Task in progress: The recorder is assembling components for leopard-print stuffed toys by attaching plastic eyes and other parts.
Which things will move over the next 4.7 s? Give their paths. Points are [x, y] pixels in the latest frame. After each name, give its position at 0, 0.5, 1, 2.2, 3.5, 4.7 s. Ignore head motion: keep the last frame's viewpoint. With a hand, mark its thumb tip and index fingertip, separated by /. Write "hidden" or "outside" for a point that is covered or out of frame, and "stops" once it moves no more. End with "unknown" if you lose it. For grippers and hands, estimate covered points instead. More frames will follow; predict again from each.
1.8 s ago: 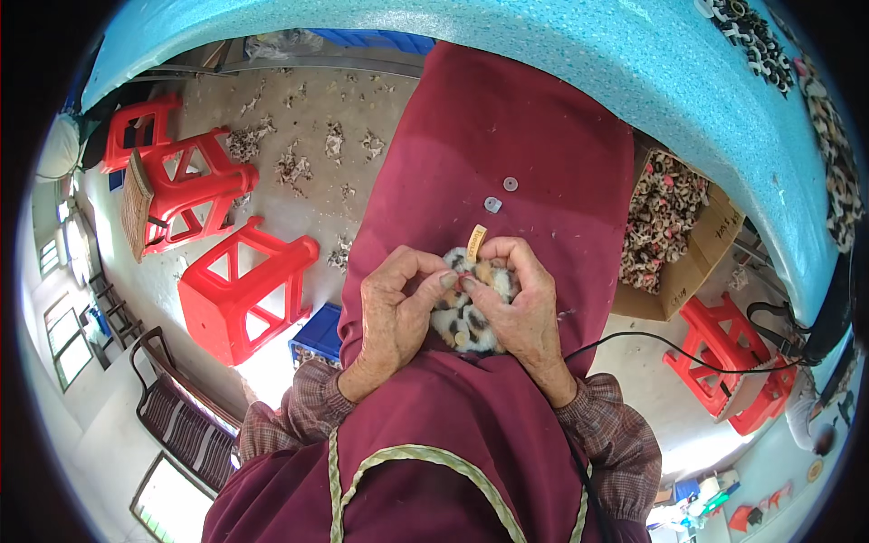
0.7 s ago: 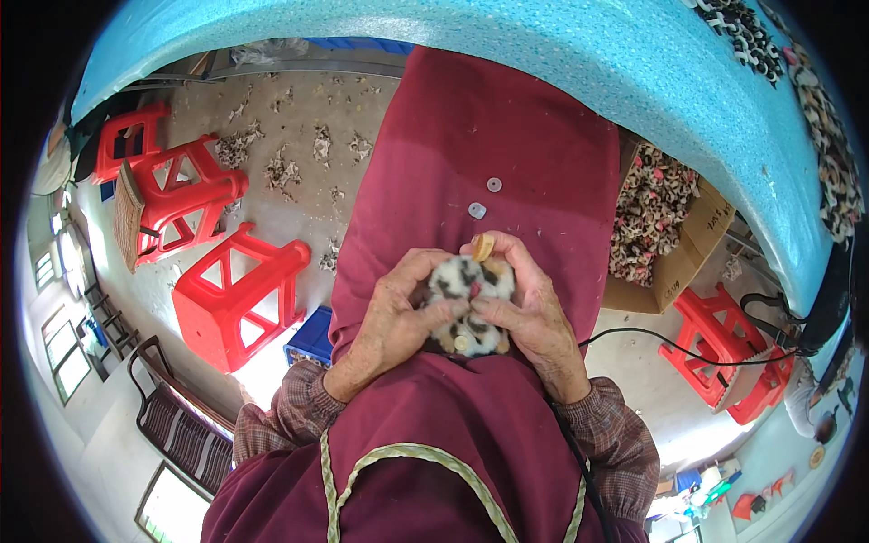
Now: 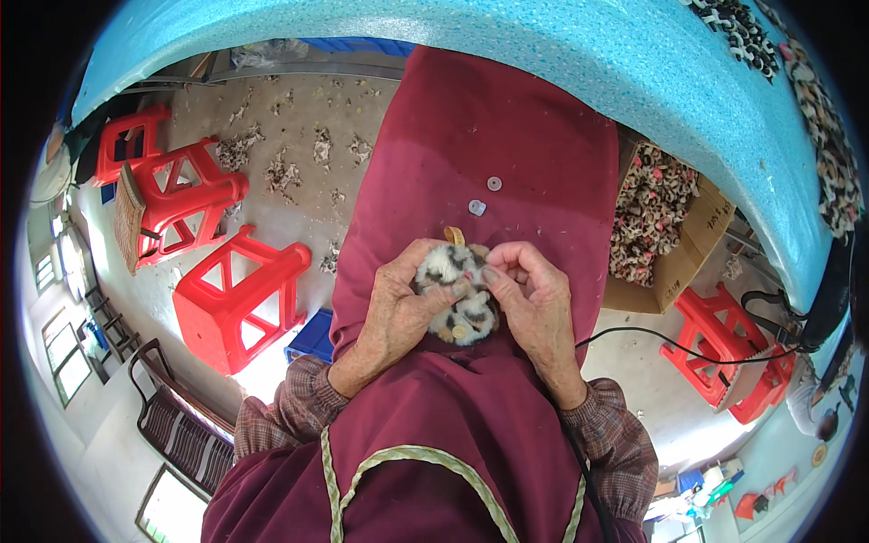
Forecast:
leopard-print plush toy: [456, 293] [455, 289] [470, 281] [458, 311] [436, 303] [449, 279]
left hand: [464, 283]/[461, 256] [452, 274]/[447, 250] [467, 293]/[463, 245] [451, 289]/[480, 275] [426, 292]/[440, 272] [441, 251]/[465, 241]
right hand: [487, 274]/[492, 262] [494, 277]/[500, 260] [494, 268]/[487, 258] [493, 280]/[500, 280] [541, 217]/[545, 207] [752, 204]/[757, 181]

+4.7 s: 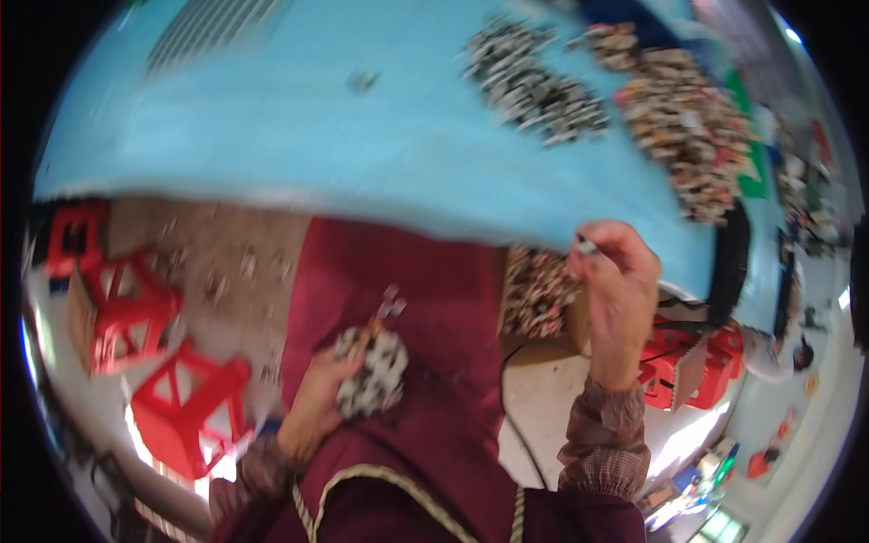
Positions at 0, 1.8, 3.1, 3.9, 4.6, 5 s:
leopard-print plush toy: [371, 371] [379, 376] [378, 385] [383, 382] [383, 392] [386, 381]
black plastic toy eye with white stem: [585, 247] [399, 380] [397, 381] [422, 387] stops
left hand: [360, 350]/[378, 340] [402, 391]/[390, 360] [386, 384]/[389, 362] [372, 370]/[389, 356] [389, 388]/[395, 373] [388, 372]/[394, 358]
right hand: [584, 253]/[586, 234] [406, 379]/[402, 372] [402, 383]/[391, 368] [415, 398]/[425, 380] [413, 400]/[410, 381] [419, 396]/[415, 377]

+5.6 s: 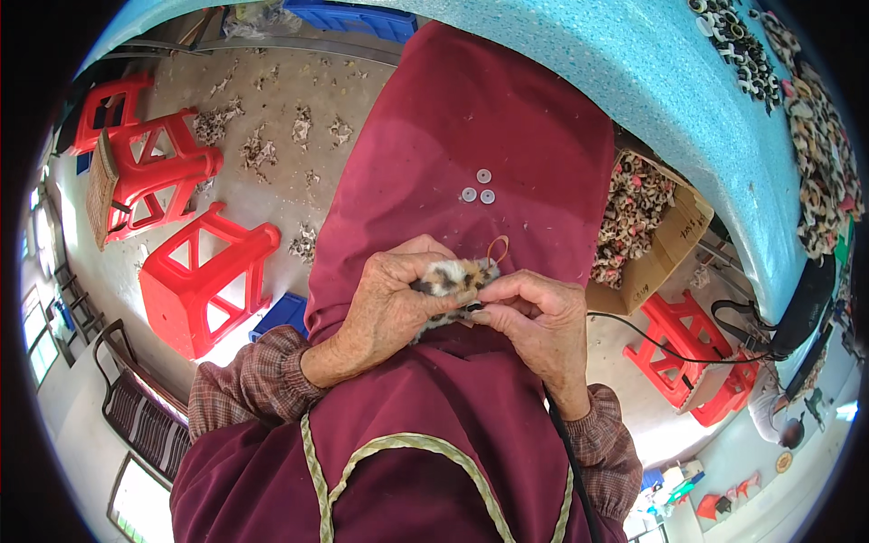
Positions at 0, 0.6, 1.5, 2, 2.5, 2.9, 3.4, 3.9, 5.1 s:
leopard-print plush toy: [451, 286] [451, 301] [454, 321] [455, 334] [438, 331] [429, 345] [429, 363] [424, 336] [427, 301]
left hand: [468, 299]/[474, 268] [465, 327]/[469, 288] [451, 333]/[462, 308] [439, 338]/[469, 308] [426, 355]/[440, 340] [435, 374]/[430, 357] [429, 384]/[414, 368] [419, 375]/[409, 368] [436, 312]/[432, 300]
right hand: [478, 311]/[481, 291] [478, 322]/[480, 308] [472, 329]/[473, 324] [475, 311]/[464, 287] [465, 344]/[469, 332] [464, 346]/[451, 337] [450, 368]/[449, 352] [449, 359]/[459, 357] [473, 330]/[482, 301]

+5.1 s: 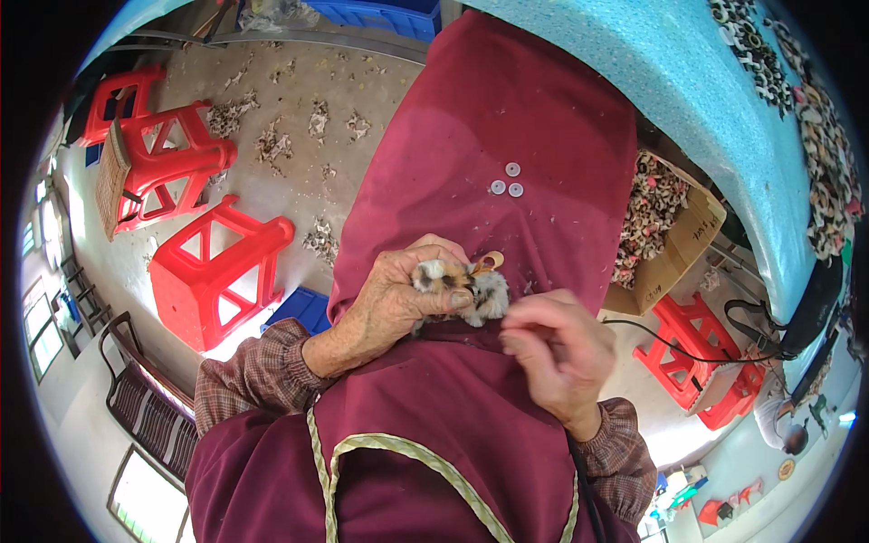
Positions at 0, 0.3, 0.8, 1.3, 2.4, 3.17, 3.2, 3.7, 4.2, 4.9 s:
leopard-print plush toy: [459, 291] [454, 289] [466, 286] [468, 277] [486, 296] [488, 291] [489, 291] [504, 281] [535, 252] [552, 277]
black plastic toy eye with white stem: hidden [485, 294] [548, 278] [544, 266] [526, 260] [528, 263] [528, 264] [551, 240] [589, 190] [593, 191]
left hand: [469, 302]/[464, 290] [469, 284]/[480, 283] [469, 295]/[483, 274] [469, 268]/[482, 259] [478, 275]/[497, 262] [486, 277]/[501, 258] [486, 277]/[502, 258] [503, 268]/[512, 256] [549, 257]/[549, 235] [564, 278]/[574, 252]
right hand: [506, 319]/[518, 290] [484, 306]/[491, 280] [551, 288]/[547, 260] [545, 273]/[545, 250] [521, 263]/[521, 247] [522, 264]/[525, 246] [522, 264]/[526, 246] [548, 243]/[547, 225] [590, 192]/[584, 179] [594, 193]/[592, 178]

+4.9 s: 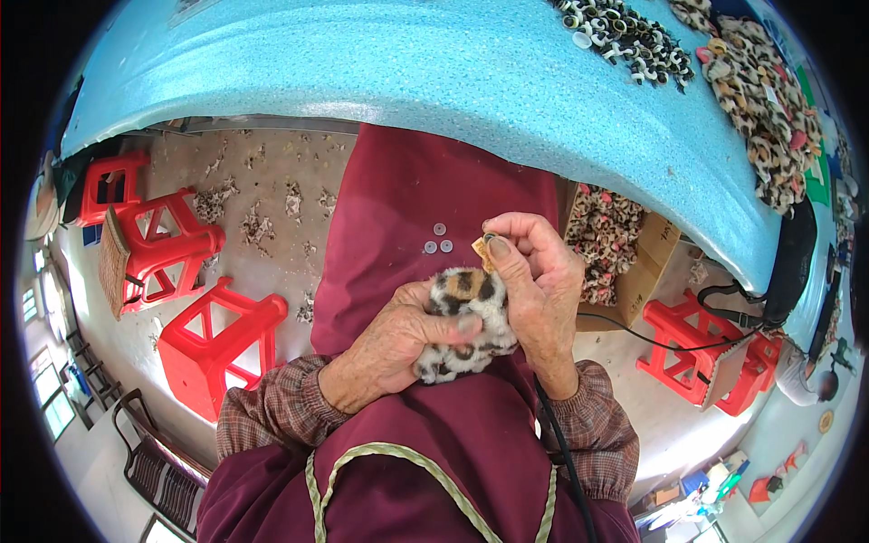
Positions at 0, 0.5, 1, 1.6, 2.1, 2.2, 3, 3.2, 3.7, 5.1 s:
leopard-print plush toy: [466, 319] [469, 321] [468, 313] [466, 324] [463, 319] [460, 309] [445, 288] [442, 289] [443, 292] [444, 344]
black plastic toy eye with white stem: [489, 238] [491, 238] [505, 239] [503, 234] [500, 229] [523, 229] [511, 303] [475, 306] [472, 300] [460, 351]
left hand: [476, 318]/[488, 293] [473, 298]/[489, 292] [481, 306]/[484, 290] [473, 288]/[488, 290] [468, 284]/[482, 284] [464, 280]/[474, 273] [446, 262]/[451, 255] [444, 266]/[446, 258] [455, 276]/[453, 268] [462, 368]/[464, 339]
right hand: [488, 239]/[487, 226] [492, 237]/[488, 229] [510, 238]/[504, 229] [505, 236]/[504, 224] [504, 232]/[504, 219] [524, 233]/[525, 219] [508, 313]/[515, 292] [477, 315]/[479, 294] [474, 305]/[477, 288] [467, 352]/[468, 344]

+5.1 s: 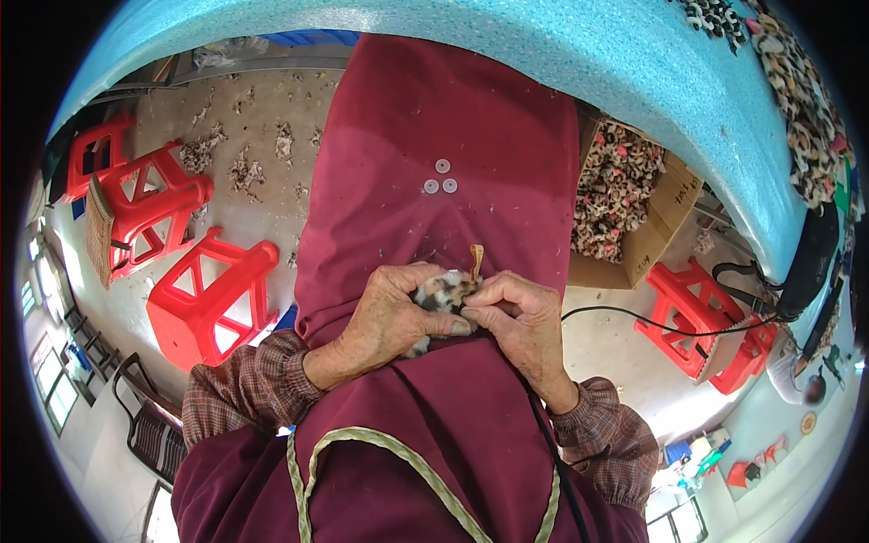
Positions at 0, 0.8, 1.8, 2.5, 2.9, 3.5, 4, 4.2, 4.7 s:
leopard-print plush toy: [443, 299] [424, 328] [427, 348] [428, 345] [432, 332] [419, 333] [421, 340] [419, 337] [417, 327]
translucent plastic washer: [443, 166] [443, 166] [443, 166] [443, 166] [443, 166] [442, 236] [413, 312] [415, 306] hidden
left hand: [463, 326]/[465, 293] [432, 358]/[426, 335] [417, 361]/[412, 344] [431, 340]/[430, 318] [429, 329]/[438, 314] [415, 327]/[419, 317] [422, 343]/[420, 324] [420, 334]/[417, 314] [418, 326]/[424, 287]
right hand: [468, 309]/[470, 299] [451, 337]/[457, 322] [454, 333]/[447, 326] [455, 339]/[462, 329] [468, 265]/[465, 258] [458, 230]/[452, 218] [433, 306]/[422, 294] [433, 305]/[420, 295] [439, 309]/[434, 294]

